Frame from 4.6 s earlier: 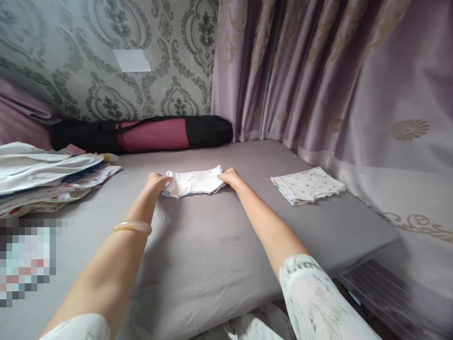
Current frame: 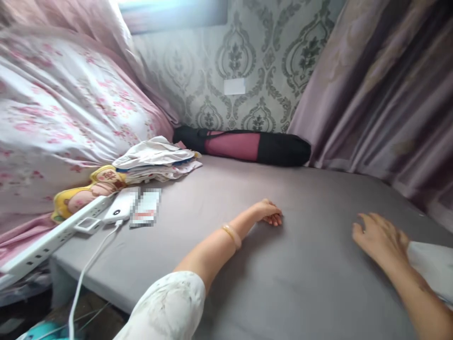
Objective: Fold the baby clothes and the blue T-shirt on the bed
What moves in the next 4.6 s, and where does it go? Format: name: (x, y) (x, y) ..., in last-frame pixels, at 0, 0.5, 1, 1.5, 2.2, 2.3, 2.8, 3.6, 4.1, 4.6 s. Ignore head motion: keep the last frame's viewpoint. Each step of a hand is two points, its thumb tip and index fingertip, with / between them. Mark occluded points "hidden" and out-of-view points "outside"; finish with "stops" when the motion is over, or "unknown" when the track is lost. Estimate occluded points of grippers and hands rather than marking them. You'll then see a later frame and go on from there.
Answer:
white long-sleeved baby shirt: (152, 154) (152, 154) hidden hidden (240, 170) (239, 175) (240, 179) (269, 211) (264, 212) (262, 203)
left hand: (281, 214)/(284, 218) (222, 175)/(222, 176) unknown
right hand: (357, 223)/(355, 213) (265, 203)/(265, 198) (265, 203)/(265, 199) (265, 203)/(265, 199) (276, 196)/(272, 190) (283, 193)/(274, 188) (262, 179)/(260, 176) (292, 181)/(290, 178) (294, 178)/(294, 185) (303, 179)/(300, 181)

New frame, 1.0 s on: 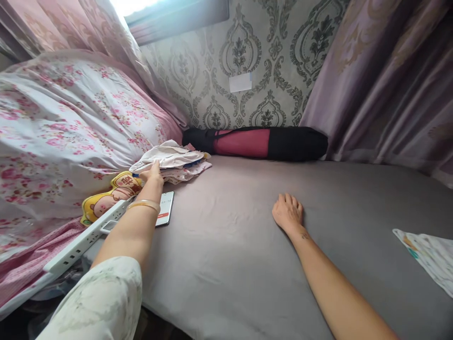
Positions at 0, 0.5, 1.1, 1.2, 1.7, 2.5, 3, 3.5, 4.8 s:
white long-sleeved baby shirt: hidden hidden (251, 170) (251, 174) (253, 179) (286, 212) (282, 214) (278, 204) (289, 164)
right hand: (280, 202)/(279, 198) (280, 203)/(279, 198) (291, 195)/(286, 189) (299, 191)/(289, 187) (276, 177)/(274, 174) (310, 178)/(308, 175) (313, 175)/(313, 183) (323, 176)/(320, 178) (358, 119)/(346, 128)

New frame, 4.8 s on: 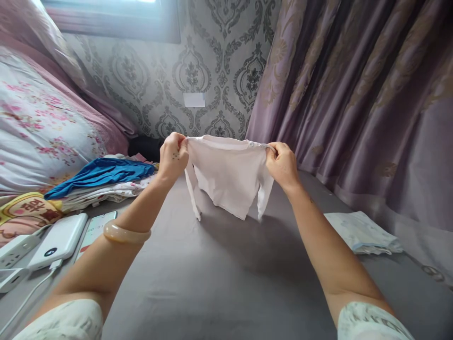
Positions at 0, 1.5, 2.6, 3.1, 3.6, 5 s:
white long-sleeved baby shirt: (228, 174) (220, 226) (223, 221) (221, 216) stops
left hand: (187, 141)/(187, 141) (198, 184)/(199, 185) (227, 188)/(229, 188) (244, 194)/(249, 194) (248, 195)/(249, 190) (258, 201)/(251, 190)
right hand: (267, 144)/(263, 148) (243, 189)/(243, 190) (253, 211)/(255, 214) (265, 223)/(262, 225) (293, 193)/(292, 195) (289, 203)/(288, 202)

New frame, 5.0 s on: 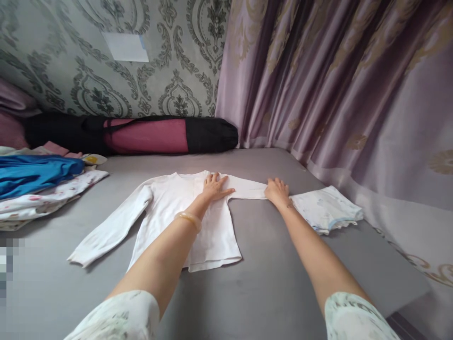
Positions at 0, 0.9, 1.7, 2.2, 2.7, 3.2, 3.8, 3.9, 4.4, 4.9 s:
left hand: (235, 190)/(227, 177) (238, 191)/(226, 176) (147, 193)/(147, 194) (111, 228)/(99, 228) (93, 227)/(87, 227) (61, 201)/(64, 201) (74, 203)/(70, 199) (101, 193)/(100, 188) (175, 184)/(173, 177) (159, 187)/(157, 179)
right hand: (268, 187)/(267, 185) (249, 188)/(249, 181) (199, 182)/(204, 173) (171, 188)/(171, 179) (153, 189)/(157, 182) (144, 192)/(155, 181) (142, 193)/(154, 181) (145, 189)/(157, 179) (201, 181)/(207, 171) (204, 181)/(208, 172)

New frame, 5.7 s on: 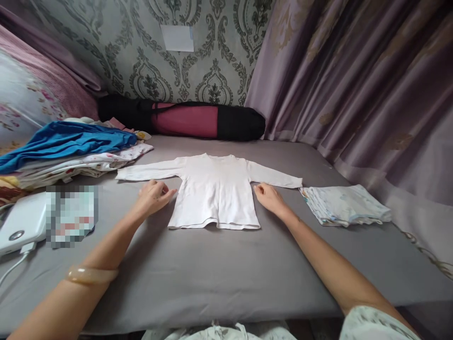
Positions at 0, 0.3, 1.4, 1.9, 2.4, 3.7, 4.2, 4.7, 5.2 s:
left hand: (175, 189)/(168, 192) (185, 209)/(173, 215) (177, 214)/(178, 209) (186, 179)/(183, 179) (186, 175)/(182, 177) (211, 190)/(209, 180) (212, 196)/(205, 182) (218, 214)/(214, 193) (209, 223)/(206, 191)
right hand: (256, 187)/(254, 192) (251, 211)/(257, 217) (257, 221)/(252, 219) (252, 181)/(253, 187) (248, 180)/(251, 183) (226, 188)/(232, 176) (226, 189)/(232, 178) (220, 203)/(218, 189) (212, 206)/(212, 192)

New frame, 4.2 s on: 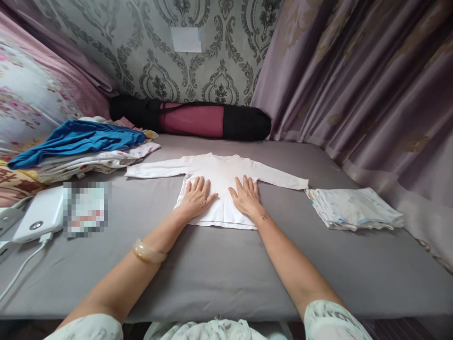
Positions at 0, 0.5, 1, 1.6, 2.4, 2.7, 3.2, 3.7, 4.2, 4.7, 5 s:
left hand: (216, 196)/(209, 183) (221, 214)/(218, 193) (212, 223)/(211, 191) (216, 213)/(211, 190) (217, 214)/(213, 190) (223, 193)/(220, 188) (254, 175)/(255, 166) (257, 180)/(254, 165) (257, 179)/(254, 164) (218, 154)/(218, 162) (219, 159)/(215, 159)
right hand: (230, 189)/(236, 179) (223, 203)/(222, 189) (216, 207)/(216, 192) (245, 187)/(243, 181) (297, 172)/(296, 172) (295, 151)/(296, 150) (306, 150)/(305, 153) (300, 142)/(297, 145) (272, 136)/(271, 140) unknown

